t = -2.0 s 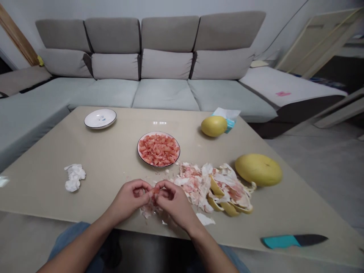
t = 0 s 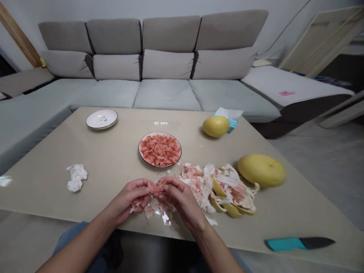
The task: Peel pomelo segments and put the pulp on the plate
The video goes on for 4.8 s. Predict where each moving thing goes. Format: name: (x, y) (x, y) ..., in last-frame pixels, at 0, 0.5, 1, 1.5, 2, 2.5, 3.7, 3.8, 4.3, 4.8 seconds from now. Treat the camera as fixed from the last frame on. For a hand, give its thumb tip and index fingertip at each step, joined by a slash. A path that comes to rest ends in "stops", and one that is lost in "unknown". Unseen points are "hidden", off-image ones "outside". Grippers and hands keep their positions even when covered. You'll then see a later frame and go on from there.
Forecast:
pink pomelo segment: (156, 188) (157, 187) (159, 186) (165, 180) (166, 180) (164, 181) (157, 190) (158, 188) (156, 188) (154, 187)
left hand: (154, 187)/(154, 191) (154, 189)/(153, 192) (154, 190)/(155, 194) (152, 188)/(155, 185) (153, 172)/(152, 174) (152, 162)/(152, 159) (158, 189)/(157, 188) (158, 190)/(157, 188) (158, 189)/(156, 189) (156, 186)/(153, 190)
right hand: (162, 184)/(160, 183) (165, 182)/(164, 182) (167, 179)/(166, 178) (169, 177)/(170, 176) (168, 177)/(167, 177) (164, 181)/(162, 179) (159, 190)/(159, 194) (160, 189)/(161, 196) stops

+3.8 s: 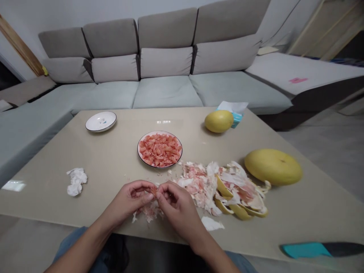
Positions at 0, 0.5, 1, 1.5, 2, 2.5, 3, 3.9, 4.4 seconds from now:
pink pomelo segment: (155, 191) (153, 191) (150, 190) (147, 186) (150, 190) (150, 192) (143, 185) (144, 187) (147, 189)
left hand: (155, 193)/(155, 190) (154, 192)/(153, 192) (152, 189)/(150, 193) (150, 185)/(149, 188) (152, 188)/(152, 193) (150, 187)/(149, 192) (144, 183)/(144, 184) (141, 179)/(146, 179) (146, 181)/(146, 190)
right hand: (157, 192)/(158, 199) (158, 194)/(158, 202) (157, 195)/(157, 202) (156, 194)/(156, 186) (157, 194)/(153, 195) (159, 195)/(154, 197) (161, 194)/(157, 201) stops

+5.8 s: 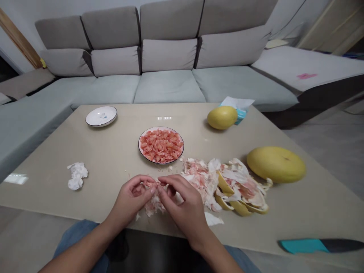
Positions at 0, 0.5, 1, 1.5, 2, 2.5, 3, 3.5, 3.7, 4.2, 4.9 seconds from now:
left hand: (156, 187)/(154, 183) (153, 187)/(152, 184) (154, 188)/(154, 188) (153, 188)/(152, 187) (155, 190)/(152, 183) (154, 189)/(152, 189) (155, 189)/(152, 191) (156, 192)/(157, 190) (155, 191)/(157, 192) (153, 190)/(155, 198) (153, 188)/(152, 197)
right hand: (162, 187)/(157, 180) (158, 193)/(154, 184) (155, 191)/(155, 188) (156, 190)/(154, 183) (160, 185)/(157, 181) (154, 189)/(154, 184) (157, 188)/(155, 185) (157, 187)/(153, 186) (157, 186)/(155, 185) (154, 188)/(152, 184) (159, 187)/(153, 186)

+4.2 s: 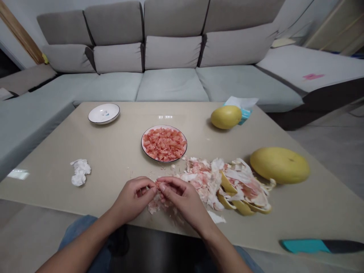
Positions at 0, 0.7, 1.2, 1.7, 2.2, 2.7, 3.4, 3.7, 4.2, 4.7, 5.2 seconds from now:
left hand: (157, 187)/(159, 196) (158, 186)/(156, 194) (155, 183)/(152, 192) (158, 188)/(157, 188) (156, 185)/(158, 184) (152, 185)/(154, 186) (152, 186)/(153, 187) (149, 182)/(152, 180) (153, 184)/(154, 184) (149, 186)/(152, 189) (151, 184)/(154, 183)
right hand: (159, 185)/(156, 182) (164, 185)/(158, 184) (168, 186)/(163, 185) (163, 183)/(158, 183) (162, 182)/(157, 182) (157, 184)/(155, 183) (159, 186)/(156, 182) (162, 185)/(157, 181) (156, 186)/(155, 182) stops

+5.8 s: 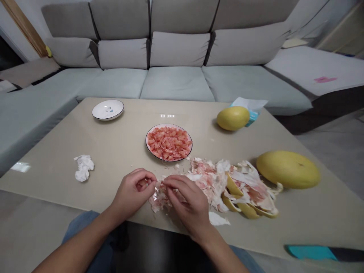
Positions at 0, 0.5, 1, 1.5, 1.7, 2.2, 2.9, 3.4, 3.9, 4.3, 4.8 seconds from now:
left hand: (154, 182)/(157, 184) (164, 183)/(164, 184) (165, 185)/(160, 182) (165, 185)/(164, 179) (164, 187)/(163, 181) (166, 186)/(164, 186) (164, 186)/(163, 181) (163, 182)/(163, 182) (164, 183)/(163, 183) stops
right hand: (170, 187)/(163, 184) (169, 187)/(161, 181) (170, 182)/(169, 184) (168, 186)/(165, 186) (169, 187)/(165, 186) (170, 187)/(168, 189) (165, 185)/(165, 183) (167, 184)/(164, 184) (170, 185)/(166, 186) (167, 187)/(165, 188) (166, 189)/(164, 190)

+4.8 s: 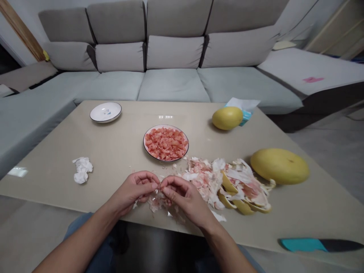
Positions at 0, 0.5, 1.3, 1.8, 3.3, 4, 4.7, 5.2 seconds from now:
pink pomelo segment: (159, 185) (161, 184) (163, 181) (161, 181) (147, 176) (155, 181) stops
left hand: (160, 183)/(158, 184) (161, 184)/(159, 184) (160, 181)/(159, 180) (158, 179)/(157, 177) (150, 175)/(151, 173) (155, 183)/(155, 179) (159, 182)/(160, 182) (159, 179)/(159, 179)
right hand: (162, 187)/(161, 189) (163, 184)/(162, 184) (168, 184)/(168, 183) (168, 182)/(168, 184) (167, 152)/(164, 150) (159, 186)/(157, 183) (184, 176)/(176, 173) (200, 175)/(192, 172)

